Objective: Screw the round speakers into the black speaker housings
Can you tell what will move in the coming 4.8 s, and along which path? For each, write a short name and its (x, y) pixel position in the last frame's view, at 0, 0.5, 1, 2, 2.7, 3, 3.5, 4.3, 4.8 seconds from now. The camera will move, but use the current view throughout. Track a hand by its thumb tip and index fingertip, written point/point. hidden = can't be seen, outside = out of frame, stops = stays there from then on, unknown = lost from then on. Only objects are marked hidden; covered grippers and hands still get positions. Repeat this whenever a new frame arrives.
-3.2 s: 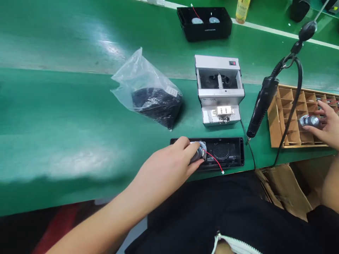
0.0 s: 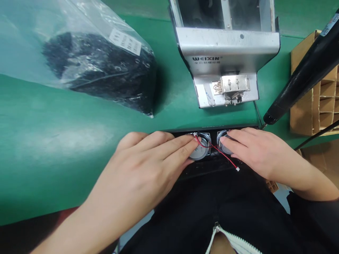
black speaker housing: (212, 154) (212, 154) (212, 154) (193, 154) (186, 147) (189, 148) (190, 148) (187, 151) (184, 153)
round silver speaker: (199, 146) (200, 145) (199, 146) (184, 143) (175, 138) (171, 135) (171, 135) hidden hidden
round silver speaker: (226, 143) (226, 142) (226, 142) (218, 142) stops
left hand: (188, 151)/(197, 142) (187, 150)/(196, 141) (184, 154)/(198, 146) (162, 158)/(179, 141) (214, 144)/(218, 137) (215, 142)/(218, 141) (210, 142)/(218, 141) (214, 143)/(220, 140) (213, 144)/(218, 143)
right hand: (233, 151)/(222, 141) (232, 150)/(223, 139) (232, 148)/(226, 140) (247, 139)/(245, 110) unknown

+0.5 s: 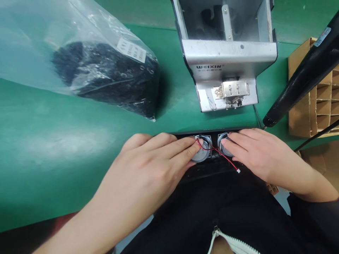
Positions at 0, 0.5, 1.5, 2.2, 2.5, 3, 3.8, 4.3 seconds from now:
black speaker housing: (213, 157) (213, 157) (195, 157) (188, 150) (190, 151) (191, 152) (189, 154) (186, 156)
round silver speaker: (201, 148) (200, 149) (185, 147) (176, 141) (173, 139) (173, 139) hidden hidden
round silver speaker: (227, 145) (226, 144) (219, 145) stops
left hand: (189, 153)/(197, 144) (186, 157)/(199, 149) (164, 161)/(181, 145) (215, 147)/(219, 140) (216, 145)/(219, 143) (211, 145)/(218, 144) (215, 146)/(221, 143) (214, 147)/(219, 146)
right hand: (233, 153)/(223, 142) (232, 151)/(227, 142) (247, 141)/(245, 113) unknown

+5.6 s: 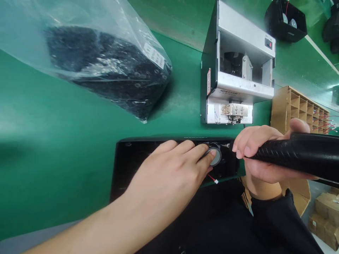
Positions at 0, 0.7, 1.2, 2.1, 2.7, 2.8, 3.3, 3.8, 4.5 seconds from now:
black electric screwdriver: (302, 154) (305, 152) (305, 151) (305, 154) (303, 172) (304, 172) (284, 159) hidden (320, 201)
black speaker housing: (176, 166) (176, 165) (176, 165) (177, 165) (179, 159) (181, 156) (181, 157) stops
left hand: (211, 160)/(212, 155) (209, 158)/(211, 155) (208, 158)/(211, 156) (209, 158)/(212, 156) (202, 156)/(207, 160) (203, 156)/(208, 160) (204, 153)/(206, 158) (206, 156)/(207, 156) (206, 158)/(211, 156)
right hand: (311, 190)/(296, 121) (315, 190)/(302, 121) (308, 189)/(299, 122) (305, 190)/(301, 122) (280, 171)/(236, 140) (285, 193)/(256, 136) (265, 195)/(242, 128) unknown

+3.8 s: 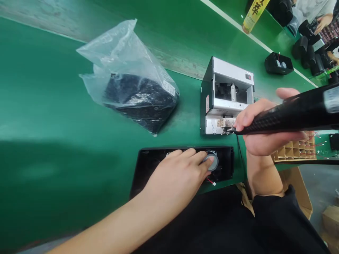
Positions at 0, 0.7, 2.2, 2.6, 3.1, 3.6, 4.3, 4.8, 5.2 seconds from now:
black electric screwdriver: (294, 115) (281, 179) (268, 188) (269, 209) (304, 171) (279, 120) (242, 153) (235, 148) (235, 151)
left hand: (205, 163)/(206, 164) (205, 165)/(209, 164) (206, 164)/(209, 166) (207, 165)/(209, 165) (204, 167)/(207, 167) (193, 185)/(208, 178) (199, 183)/(205, 177) (201, 182)/(205, 179) (201, 181)/(205, 178)
right hand: (310, 140)/(278, 97) (309, 184)/(289, 152) (245, 191)/(255, 163) (250, 218)/(246, 184) outside/(318, 132) (310, 137)/(272, 100) (258, 180)/(224, 130) (265, 159)/(220, 127) (250, 181)/(221, 128)

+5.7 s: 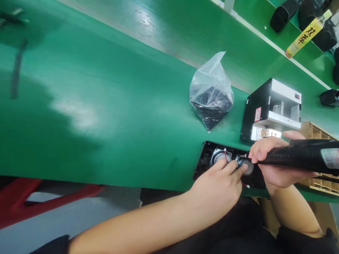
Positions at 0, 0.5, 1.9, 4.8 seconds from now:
black electric screwdriver: (302, 155) (304, 155) outside outside
left hand: (242, 184)/(237, 180) (237, 179)/(234, 180) (233, 181)/(231, 186) (235, 185)/(234, 184)
right hand: (318, 177)/(289, 136) (305, 189)/(268, 137) outside (301, 228)/(309, 168)

